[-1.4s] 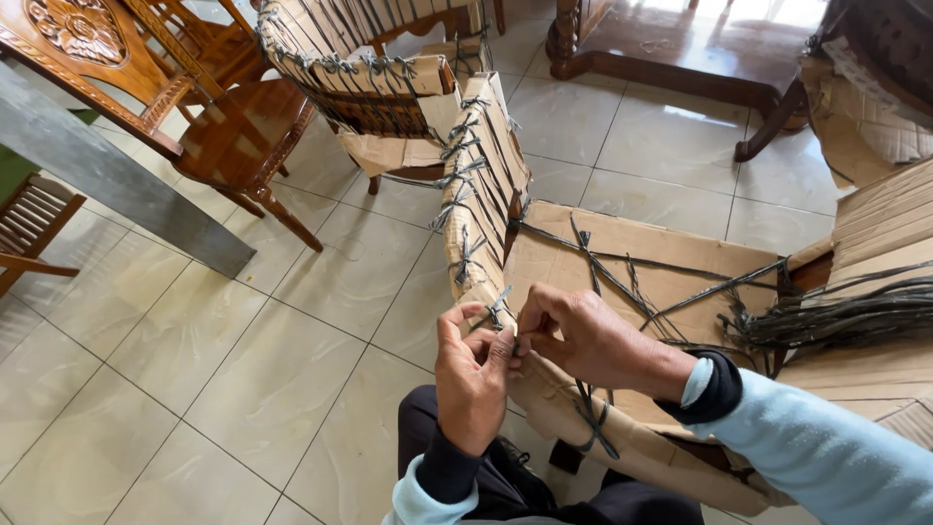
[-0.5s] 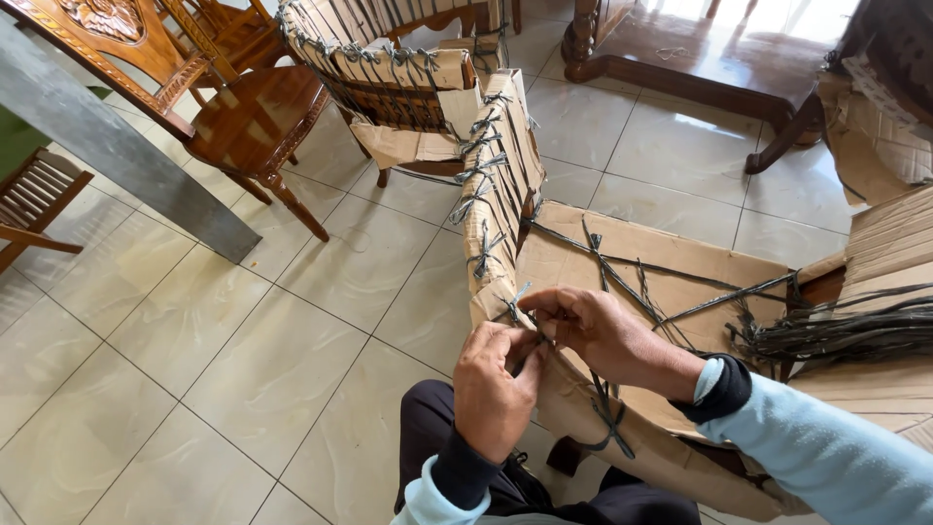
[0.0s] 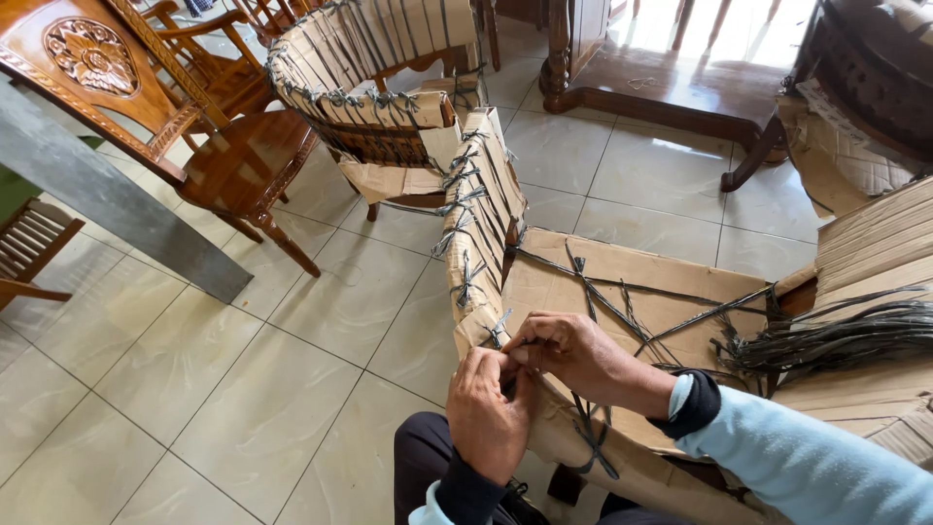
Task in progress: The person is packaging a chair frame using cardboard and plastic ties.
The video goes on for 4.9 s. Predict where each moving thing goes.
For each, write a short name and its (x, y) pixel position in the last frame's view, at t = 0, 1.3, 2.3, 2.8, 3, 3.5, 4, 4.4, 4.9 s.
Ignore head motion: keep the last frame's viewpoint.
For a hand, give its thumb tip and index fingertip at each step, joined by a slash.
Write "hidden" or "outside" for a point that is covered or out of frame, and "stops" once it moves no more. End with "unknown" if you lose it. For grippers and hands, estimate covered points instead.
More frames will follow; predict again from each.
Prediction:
dark plastic tie: (513, 365) (521, 369) (519, 369) (518, 375) (518, 374) (524, 363) (533, 355) (528, 363) (518, 373)
left hand: (527, 375)/(516, 372) (505, 381)/(507, 383) (497, 390)/(488, 405) (519, 411)/(506, 425) (513, 402)/(508, 428) (508, 395)/(501, 415) (525, 366)/(526, 377) (537, 377)/(529, 366) (538, 372)/(531, 364)
right hand: (516, 356)/(513, 360) (524, 317)/(527, 346) (526, 328)/(525, 340) (523, 335)/(526, 343) (524, 336)/(526, 343) (537, 323)/(546, 338) (537, 336)/(557, 333) (530, 358)/(551, 350) (525, 375)/(543, 366)

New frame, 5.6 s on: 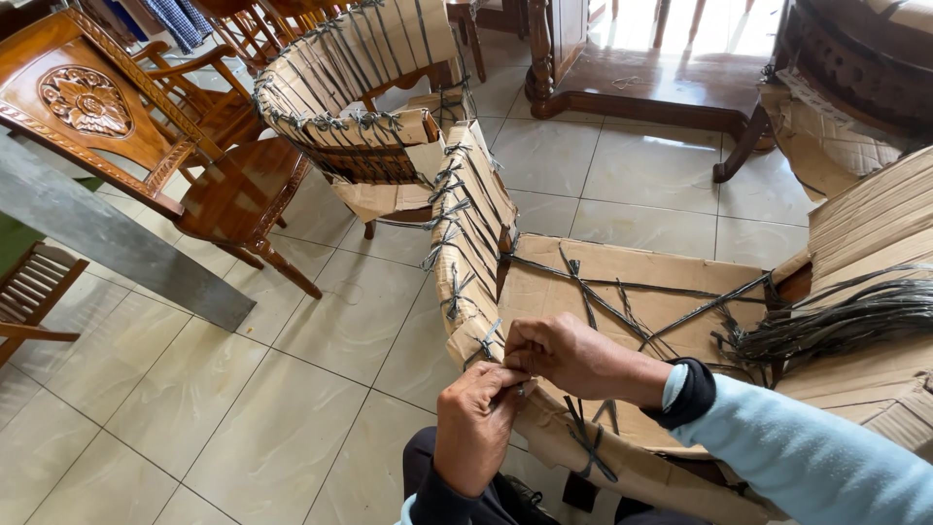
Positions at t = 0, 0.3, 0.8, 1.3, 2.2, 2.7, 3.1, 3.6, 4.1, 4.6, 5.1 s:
left hand: (527, 391)/(531, 377) (517, 376)/(510, 370) (511, 373)/(512, 368) (502, 364)/(489, 355) (508, 385)/(464, 333) (504, 389)/(466, 344) (504, 392)/(480, 362) (507, 392)/(503, 377) (513, 393)/(503, 377) (512, 394)/(506, 379) (509, 408)/(504, 393)
right hand: (511, 362)/(517, 365) (513, 359)/(525, 362) (518, 375)/(520, 371) (518, 376)/(519, 368) (523, 387)/(504, 367) (514, 370)/(516, 372) (513, 371)/(518, 378) (512, 373)/(519, 383) (512, 368)/(514, 379) (511, 378)/(520, 382) (512, 370)/(528, 378)

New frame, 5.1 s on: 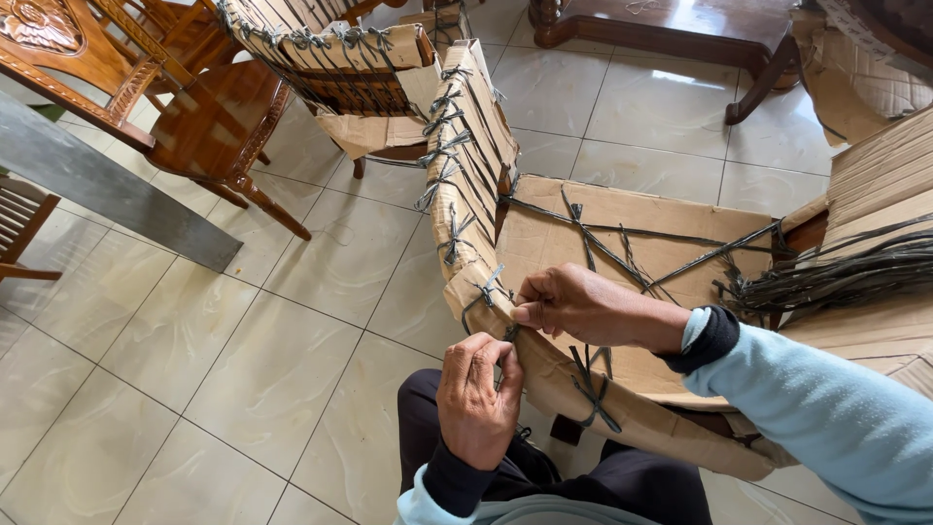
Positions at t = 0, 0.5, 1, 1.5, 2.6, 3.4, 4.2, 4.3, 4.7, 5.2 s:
dark plastic tie: (512, 331) (511, 332) (511, 336) (512, 334) (514, 334) (518, 319) (508, 333) (507, 334) (523, 317) (522, 315)
left hand: (512, 357)/(507, 343) (512, 362)/(504, 351) (512, 354)/(504, 338) (501, 353)/(503, 337) (498, 326)/(494, 329) (519, 329)/(513, 324) (495, 350)/(489, 371) (500, 353)/(493, 374) (513, 331)/(512, 349) (516, 323)/(516, 319)
right hand: (516, 320)/(532, 328) (517, 320)/(532, 328) (523, 332)/(528, 330) (523, 329)/(535, 329) (520, 320)/(535, 326) (525, 313)/(520, 313) (512, 316)/(520, 321) (514, 312)/(521, 317) (528, 286)/(537, 302) (530, 305)/(534, 304)

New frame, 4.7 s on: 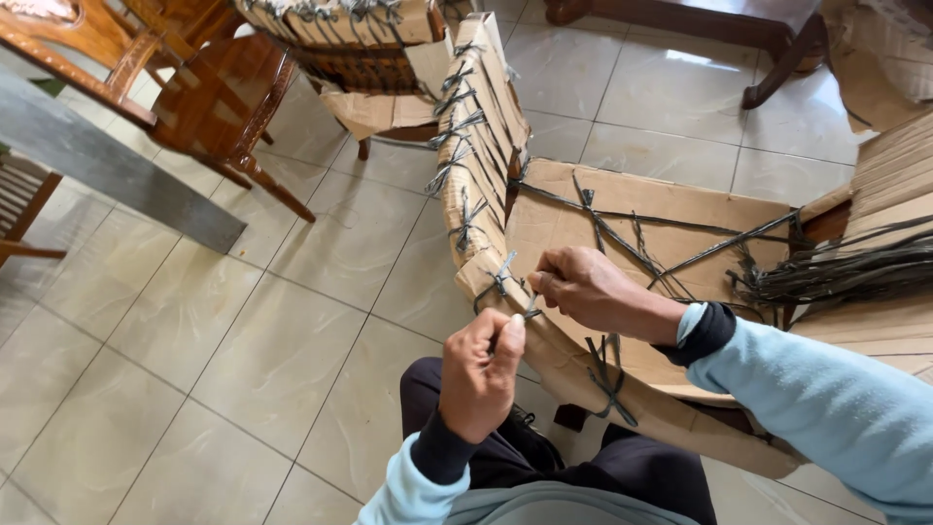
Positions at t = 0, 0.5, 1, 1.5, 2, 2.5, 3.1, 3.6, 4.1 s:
dark plastic tie: (529, 311) (529, 309) (524, 311) (528, 319) (517, 313) (510, 312) (509, 316) (514, 317) (519, 322)
left hand: (520, 326)/(519, 344) (522, 317)/(522, 313) (529, 339)/(535, 325) (529, 338)/(536, 318) (518, 319)/(517, 316) (504, 305)/(478, 289) (516, 324)/(472, 280) (512, 333)/(488, 294) (515, 336)/(511, 323)
right hand: (534, 280)/(544, 296) (538, 299)/(542, 298) (548, 301)/(519, 297) (529, 307)/(537, 310) (529, 318)/(519, 306) (523, 316)/(525, 312) (523, 322)/(509, 309) (534, 320)/(528, 314) (532, 319)/(532, 325)

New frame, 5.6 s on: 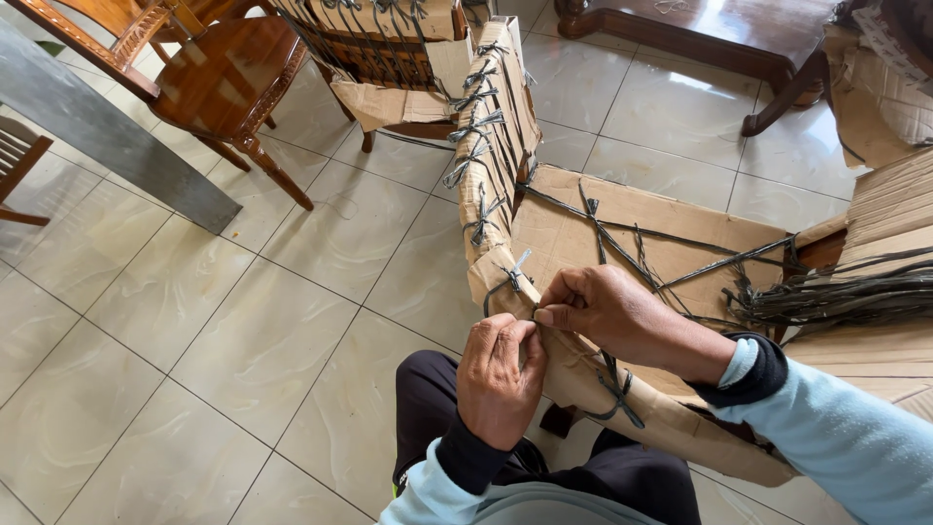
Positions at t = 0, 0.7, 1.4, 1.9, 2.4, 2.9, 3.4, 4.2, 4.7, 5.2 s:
left hand: (534, 335)/(531, 322) (532, 344)/(529, 335) (537, 335)/(519, 313) (547, 326)/(530, 310) (538, 334)/(516, 320) (540, 330)/(516, 319) (544, 335)/(516, 317) (541, 326)/(514, 321) (533, 325)/(517, 324) (489, 364)/(471, 344)
right hand: (546, 321)/(551, 323) (554, 312)/(564, 320) (554, 313)/(567, 320) (559, 319)/(566, 320) (559, 315)/(568, 318) (531, 313)/(536, 309) (524, 317)/(536, 311) (548, 316)/(557, 311) (550, 313)/(561, 315) (597, 220)/(603, 209)

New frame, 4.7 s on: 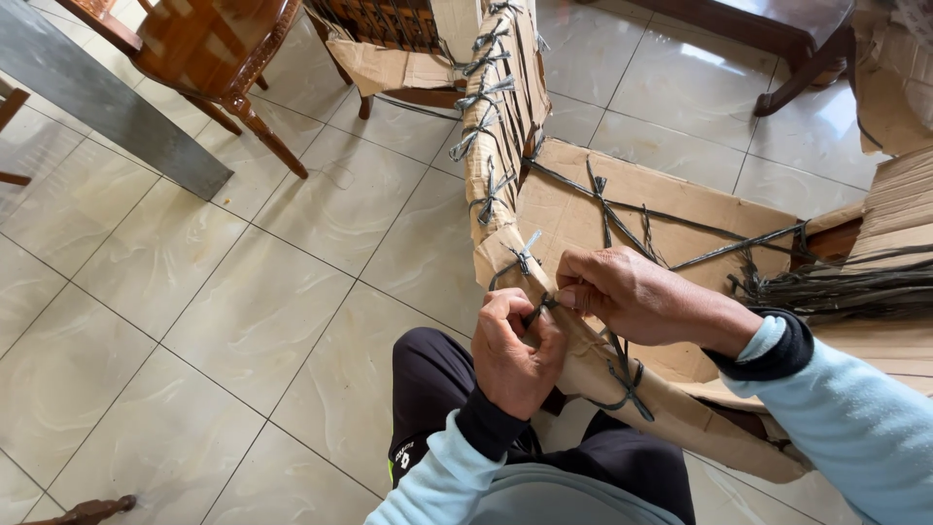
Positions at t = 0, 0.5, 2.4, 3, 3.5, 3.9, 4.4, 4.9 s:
dark plastic tie: hidden hidden (635, 228) (701, 110) (601, 156) (613, 148) (625, 72) (605, 67)
left hand: (543, 309)/(527, 306) (495, 347)/(476, 326) (635, 143)/(624, 128) (654, 123)/(643, 149) (611, 54)/(614, 94) (606, 125)/(597, 50) (563, 51)/(562, 80) (562, 66)/(570, 82)
right hand: (561, 297)/(572, 299) (613, 201)/(619, 190) (625, 192)/(626, 202) (796, 67)/(796, 75) (603, 223)/(598, 220) (669, 159)/(656, 180) (781, 85)/(763, 116) (776, 87)/(798, 66)

